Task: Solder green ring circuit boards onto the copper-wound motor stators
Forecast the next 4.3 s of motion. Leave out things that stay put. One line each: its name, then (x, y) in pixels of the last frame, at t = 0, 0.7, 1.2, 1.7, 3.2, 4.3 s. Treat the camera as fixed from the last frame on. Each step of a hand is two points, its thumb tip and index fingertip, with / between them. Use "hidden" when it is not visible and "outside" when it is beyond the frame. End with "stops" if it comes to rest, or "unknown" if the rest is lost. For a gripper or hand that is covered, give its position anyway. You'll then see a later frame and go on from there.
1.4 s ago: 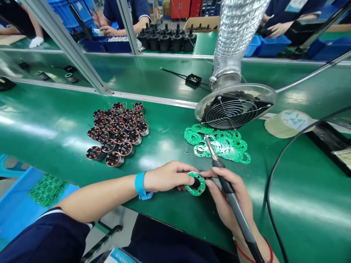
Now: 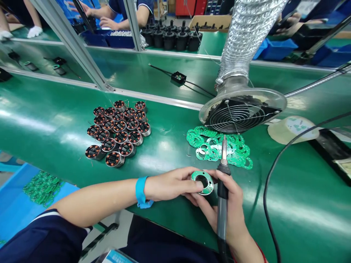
soldering iron: (223, 194) (233, 191) (230, 196) (222, 212) hidden (208, 168)
motor stator with green ring board: (202, 183) (197, 178) (198, 198) (214, 226) (150, 92) (150, 92)
copper-wound motor stator: (144, 129) (144, 129) (144, 129) (144, 129) (174, 154) (179, 161)
left hand: (209, 184)/(209, 179) (195, 185)/(203, 165) (202, 204)/(206, 195) (201, 202)/(202, 200) (170, 158)/(173, 158) (182, 170)/(189, 155)
right hand: (196, 190)/(215, 170) (211, 181)/(215, 166) (202, 200)/(215, 172) (215, 217)/(207, 203) unknown

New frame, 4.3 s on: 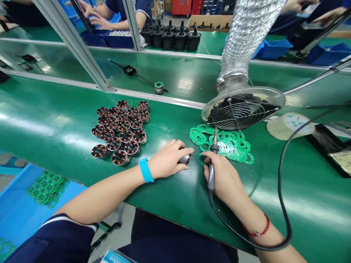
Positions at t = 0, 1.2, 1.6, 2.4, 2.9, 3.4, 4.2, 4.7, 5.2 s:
soldering iron: (212, 164) (250, 203) (247, 201) (246, 203) (243, 204) (230, 195) (249, 189) (213, 186) (215, 183)
copper-wound motor stator: (184, 158) (190, 161) (190, 161) (191, 160) (192, 160) (192, 161) (200, 175) (192, 171) (195, 172)
green ring circuit board: (203, 159) (207, 163) (207, 163) (207, 163) (207, 163) (207, 163) (215, 165) (198, 172) (198, 171)
left hand: (187, 167)/(194, 152) (193, 171)/(195, 159) (194, 172)/(196, 158) (196, 171)/(196, 157) (196, 171)/(196, 158) (195, 170)/(198, 158) (204, 191)/(203, 170) (187, 163)/(186, 166) (199, 169)/(197, 158)
right hand: (208, 165)/(201, 154) (229, 187)/(227, 183) (228, 189)/(227, 183) (227, 191)/(226, 183) (223, 190)/(222, 185) (215, 182)/(212, 167) (216, 168)/(225, 157) (195, 177)/(197, 162) (195, 179)/(200, 158)

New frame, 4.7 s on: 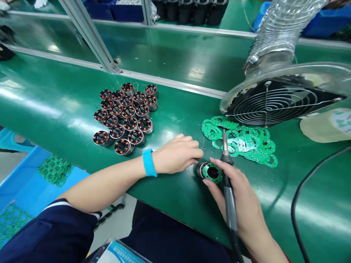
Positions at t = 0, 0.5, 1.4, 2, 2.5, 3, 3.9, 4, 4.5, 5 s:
soldering iron: (229, 190) (232, 187) (237, 195) (264, 211) (229, 191) (226, 181) (229, 193) (241, 196) (244, 196) (249, 196)
copper-wound motor stator: (204, 170) (207, 171) (202, 173) (204, 173) (204, 173) (202, 164) (204, 164) (203, 163) (202, 162) (201, 161)
green ring circuit board: (212, 172) (211, 171) (208, 173) (210, 171) (209, 172) (211, 166) (209, 164) (207, 163) stops
left hand: (196, 159)/(194, 162) (212, 168)/(209, 155) (205, 166)/(203, 166) (193, 161)/(194, 164) (194, 164)/(194, 164) (196, 156)/(193, 161) (203, 159)/(202, 160) (200, 156)/(199, 157) (194, 155)/(195, 156) (195, 156)/(194, 156)
right hand: (206, 177)/(210, 160) (205, 178)/(216, 157) (212, 178)/(216, 162) (247, 208)/(230, 187) (209, 180)/(210, 160) (205, 172)/(212, 154) (210, 176)/(210, 162) (220, 179)/(225, 163) unknown

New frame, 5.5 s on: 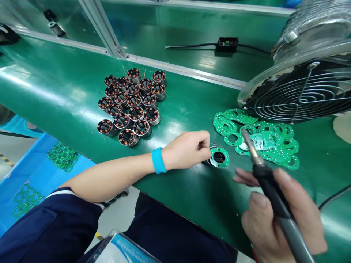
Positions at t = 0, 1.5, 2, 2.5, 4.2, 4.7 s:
soldering iron: (275, 201) hidden (236, 175) (240, 175) (288, 209) (252, 171)
left hand: (203, 151)/(204, 151) (213, 145)/(210, 147) (212, 146)/(210, 148) (215, 155)/(213, 152) (212, 155)/(210, 157) (226, 163)/(223, 156)

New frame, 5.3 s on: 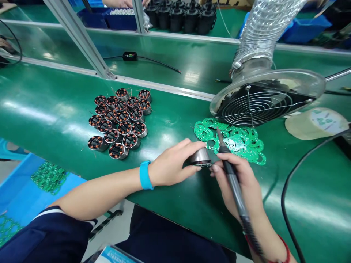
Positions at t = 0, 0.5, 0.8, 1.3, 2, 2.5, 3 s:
soldering iron: (233, 181) (249, 176) (233, 182) (243, 178) (242, 181) (245, 184) (245, 186)
copper-wound motor stator: (201, 157) (201, 169) (195, 165) (201, 167) (201, 170) (197, 169) (203, 172)
green ring circuit board: (202, 164) (203, 171) (200, 171) (205, 171) stops
left hand: (199, 167)/(206, 147) (206, 171)/(204, 162) (198, 173)/(203, 161) (208, 173)/(204, 159) (209, 175)/(215, 166) (201, 176)/(202, 164) (208, 175)/(207, 171)
right hand: (213, 164)/(215, 156) (219, 170)/(233, 151) (212, 169)/(213, 160) (214, 171)/(227, 151) (213, 172)/(223, 152) (217, 168)/(220, 155) (211, 174)/(220, 154)

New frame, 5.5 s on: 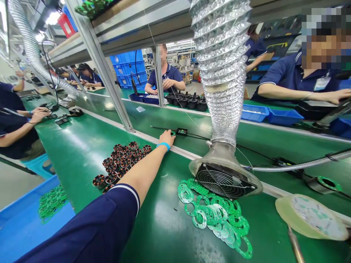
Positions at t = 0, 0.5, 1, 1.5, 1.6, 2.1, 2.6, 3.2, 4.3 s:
soldering iron: hidden hidden outside (203, 240) (202, 246) outside outside outside outside
copper-wound motor stator: (172, 134) (146, 142) stops
green ring circuit board: (173, 133) (146, 140) stops
copper-wound motor stator: hidden hidden (137, 162) (160, 233) (160, 233) (166, 235) (168, 232) (169, 228) (166, 239)
green ring circuit board: hidden hidden hidden (195, 225) (192, 234) (190, 236) (190, 236) (190, 236) (176, 246)
left hand: (175, 136)/(171, 133) (161, 137)/(159, 133) (150, 165)/(146, 159) (166, 242)/(173, 221) (169, 240)/(174, 221) (172, 245)/(185, 230) (173, 238)/(186, 227) (172, 227)/(188, 232) (172, 257)/(180, 237)

